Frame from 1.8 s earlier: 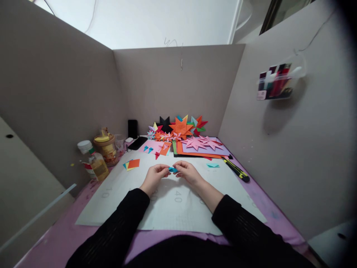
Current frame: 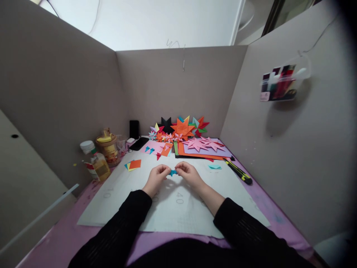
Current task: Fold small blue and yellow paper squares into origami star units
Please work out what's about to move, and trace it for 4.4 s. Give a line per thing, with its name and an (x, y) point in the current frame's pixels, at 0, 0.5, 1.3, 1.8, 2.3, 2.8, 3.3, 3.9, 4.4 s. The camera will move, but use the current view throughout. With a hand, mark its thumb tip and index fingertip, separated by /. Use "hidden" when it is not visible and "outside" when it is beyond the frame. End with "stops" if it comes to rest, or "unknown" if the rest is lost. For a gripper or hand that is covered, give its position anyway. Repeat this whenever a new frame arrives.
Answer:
blue folded origami unit: (173, 173) (173, 174) (173, 174) (173, 172) (170, 169) (172, 174) (169, 182) (163, 151) (151, 145)
left hand: (170, 169)/(171, 172) (172, 170)/(171, 174) (174, 175)/(170, 168) (173, 173)/(170, 168) (170, 170)/(167, 166) (170, 169)/(167, 164) (171, 173)/(171, 167) (152, 160)/(150, 157) (144, 168)/(146, 166)
right hand: (177, 170)/(176, 168) (174, 171)/(175, 169) (177, 172)/(180, 167) (176, 171)/(180, 168) (177, 170)/(179, 167) (175, 172)/(178, 175) (171, 177)/(175, 180) (166, 151)/(167, 153) (150, 143)/(151, 142)

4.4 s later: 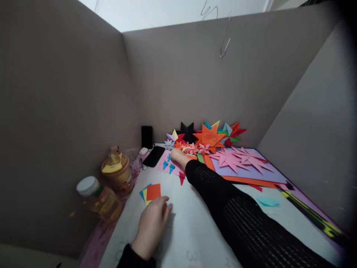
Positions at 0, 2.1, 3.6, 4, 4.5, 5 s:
blue paper square: (142, 194) hidden (224, 232) (221, 228) (221, 226) (225, 222)
orange paper square: (153, 192) (144, 187) (153, 208) stops
yellow paper square: (146, 196) (153, 202) (164, 216) stops
left hand: (169, 208)/(171, 202) (150, 190)/(144, 180) (219, 223)/(213, 214) (226, 228)/(218, 220) (225, 227)/(216, 214) (223, 224)/(215, 222)

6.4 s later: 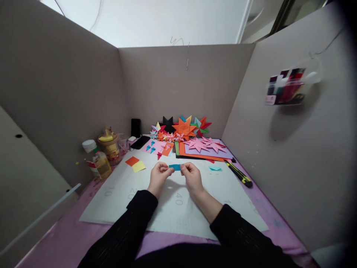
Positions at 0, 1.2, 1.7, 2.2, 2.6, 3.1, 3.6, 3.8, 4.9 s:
blue paper square: (175, 167) (173, 165) (175, 167) (173, 165) (175, 167) (175, 167) (176, 169) (177, 170) (173, 175)
left hand: (173, 169)/(168, 167) (173, 171)/(168, 166) (174, 171)/(169, 168) (172, 171)/(167, 166) (171, 166)/(168, 165) (171, 167)/(169, 166) (171, 169)/(169, 166) (174, 172)/(173, 169) (166, 177)/(172, 173)
right hand: (182, 166)/(183, 170) (187, 159)/(188, 164) (174, 169)/(176, 173) (184, 161)/(185, 165) (179, 165)/(179, 167) (179, 165)/(176, 162) (178, 168)/(177, 163) (179, 168)/(179, 164) (178, 179)/(175, 182)

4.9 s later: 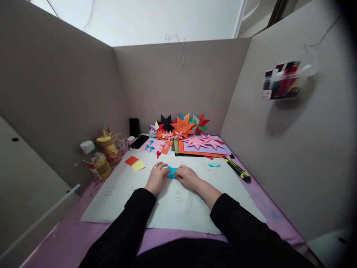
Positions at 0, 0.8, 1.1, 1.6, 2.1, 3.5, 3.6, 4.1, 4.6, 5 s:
left hand: (166, 174)/(172, 171) (169, 182)/(174, 184) (169, 181)/(174, 181) (170, 183)/(173, 185) (168, 182)/(173, 183) (168, 183)/(173, 180) (169, 183)/(173, 181) (163, 180)/(167, 181) (168, 176)/(171, 177) (170, 175)/(170, 176)
right hand: (178, 176)/(174, 179) (175, 170)/(175, 172) (174, 171)/(174, 173) (175, 175)/(176, 177) (175, 172)/(175, 174) (175, 174)/(179, 169) (177, 172)/(180, 168) (177, 173)/(179, 169) (178, 174)/(171, 174) (177, 181)/(170, 181)

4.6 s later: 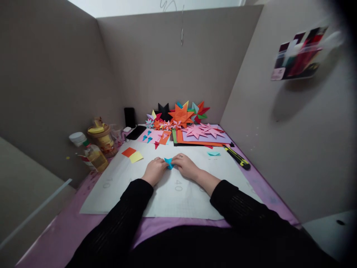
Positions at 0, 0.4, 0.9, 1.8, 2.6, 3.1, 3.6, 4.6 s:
left hand: (167, 167)/(169, 168) (168, 166)/(168, 166) (168, 163)/(167, 165) (167, 165)/(166, 166) (168, 165)/(167, 166) (169, 164)/(167, 166) (165, 164)/(163, 164) (170, 164)/(167, 153)
right hand: (177, 165)/(169, 165) (176, 171)/(169, 171) (179, 170)/(170, 168) (177, 170)/(170, 170) (177, 171)/(171, 172) (176, 171)/(170, 171) (175, 173)/(168, 170) (176, 164)/(171, 165)

